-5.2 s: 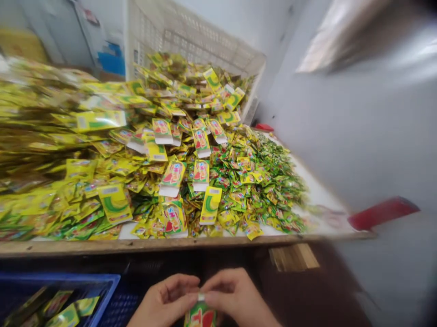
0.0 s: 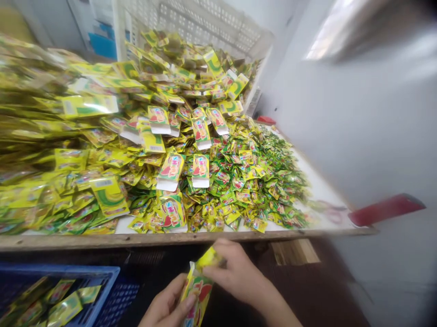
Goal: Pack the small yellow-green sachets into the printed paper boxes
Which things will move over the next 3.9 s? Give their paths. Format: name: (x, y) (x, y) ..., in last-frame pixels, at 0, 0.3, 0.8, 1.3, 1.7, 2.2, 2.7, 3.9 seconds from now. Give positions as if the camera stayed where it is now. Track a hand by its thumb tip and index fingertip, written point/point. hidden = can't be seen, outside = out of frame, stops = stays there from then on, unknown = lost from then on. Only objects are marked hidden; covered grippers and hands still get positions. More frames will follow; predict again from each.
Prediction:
printed yellow-green paper box: hidden (195, 296) (198, 307) (199, 318) (195, 318) outside (199, 322) outside
bunch of small yellow-green sachets: (209, 259) (213, 248) (209, 261) (208, 278) (200, 271) (201, 287) (198, 292) hidden
right hand: (207, 273)/(214, 276) (207, 257)/(211, 259) (208, 268)/(212, 265) (209, 293)/(212, 293) (203, 274)/(206, 266) (202, 292)/(206, 289) (200, 306)/(205, 301) (211, 309)/(205, 319)

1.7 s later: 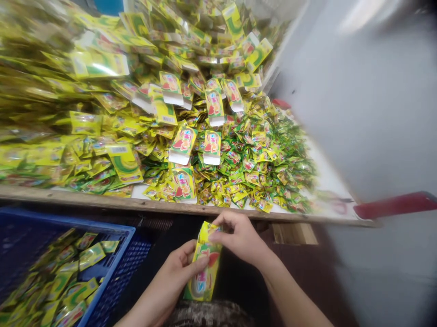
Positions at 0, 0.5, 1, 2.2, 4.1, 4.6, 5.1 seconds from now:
printed yellow-green paper box: (203, 269) (203, 285) (207, 272) (203, 278) hidden hidden hidden
bunch of small yellow-green sachets: (209, 234) (209, 247) (207, 250) hidden hidden hidden hidden
bunch of small yellow-green sachets: hidden hidden hidden hidden hidden (255, 175) (256, 187)
left hand: (212, 255)/(216, 245) (217, 268)/(216, 257) (218, 272)/(219, 255) (203, 262)/(205, 257) unknown
right hand: (212, 237)/(214, 231) (210, 251)/(214, 249) (208, 261)/(213, 257) (218, 264)/(212, 271) (249, 162)/(257, 164) (249, 175)/(257, 174) (255, 185)/(257, 180)

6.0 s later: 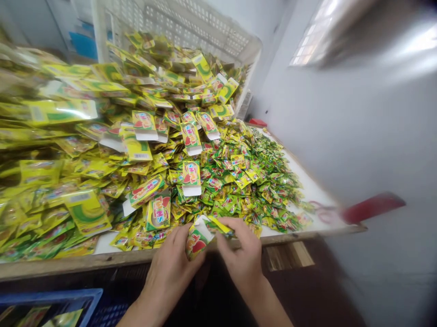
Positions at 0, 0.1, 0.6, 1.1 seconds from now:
printed yellow-green paper box: (199, 239) (198, 244) (202, 257) (204, 266)
bunch of small yellow-green sachets: (221, 226) (222, 226) (217, 244) (226, 228)
left hand: (197, 247)/(193, 226) (202, 250)/(197, 228) (204, 263)/(201, 243) (209, 275)/(200, 239)
right hand: (222, 233)/(219, 221) (223, 234)/(221, 222) (221, 249)/(216, 247) (227, 231)/(226, 216)

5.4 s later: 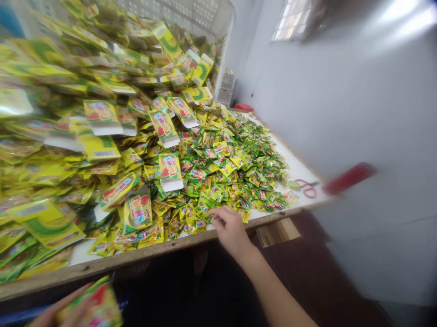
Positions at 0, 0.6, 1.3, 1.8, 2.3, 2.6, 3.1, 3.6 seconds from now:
printed yellow-green paper box: (138, 211) (138, 211) (138, 211) (138, 211) (138, 211) (143, 210) (167, 224) (189, 256)
bunch of small yellow-green sachets: (206, 214) (231, 213) (194, 223) (198, 225) (203, 228) (199, 228) (214, 205) (203, 228)
right hand: (214, 222)/(206, 214) (231, 212)/(232, 202) (202, 224)/(203, 220) (198, 229)/(204, 226) (204, 229)/(207, 226) (203, 232)/(199, 229) (212, 206)/(213, 199) (203, 230)/(195, 229)

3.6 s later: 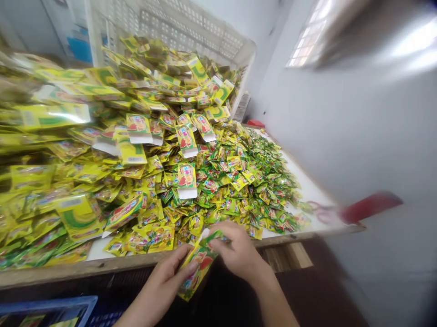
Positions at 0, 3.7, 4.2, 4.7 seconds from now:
printed yellow-green paper box: (197, 267) outside hidden hidden
right hand: (215, 240)/(208, 239) (195, 311)/(189, 305) (160, 240)/(162, 237) (232, 225)/(232, 216)

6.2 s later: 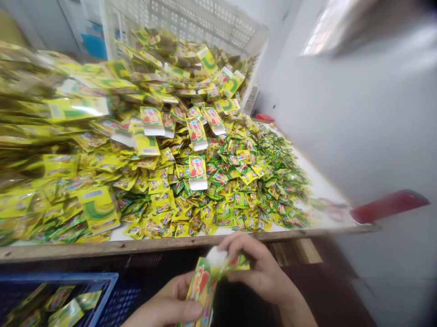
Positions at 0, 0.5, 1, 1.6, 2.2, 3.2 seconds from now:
printed yellow-green paper box: (203, 289) (198, 286) (199, 295) (193, 301) (194, 323) outside
bunch of small yellow-green sachets: (236, 263) (222, 254) (221, 268) (215, 266) (200, 289) hidden
left hand: (207, 307)/(219, 286) (204, 288)/(202, 293) (204, 304)/(204, 305) (197, 297)/(199, 299) outside/(205, 316) (190, 326)/(198, 300)
right hand: (229, 272)/(234, 259) (215, 260)/(215, 254) (219, 276)/(214, 272) (207, 276)/(208, 269) (203, 300)/(189, 277) (205, 299)/(204, 288)

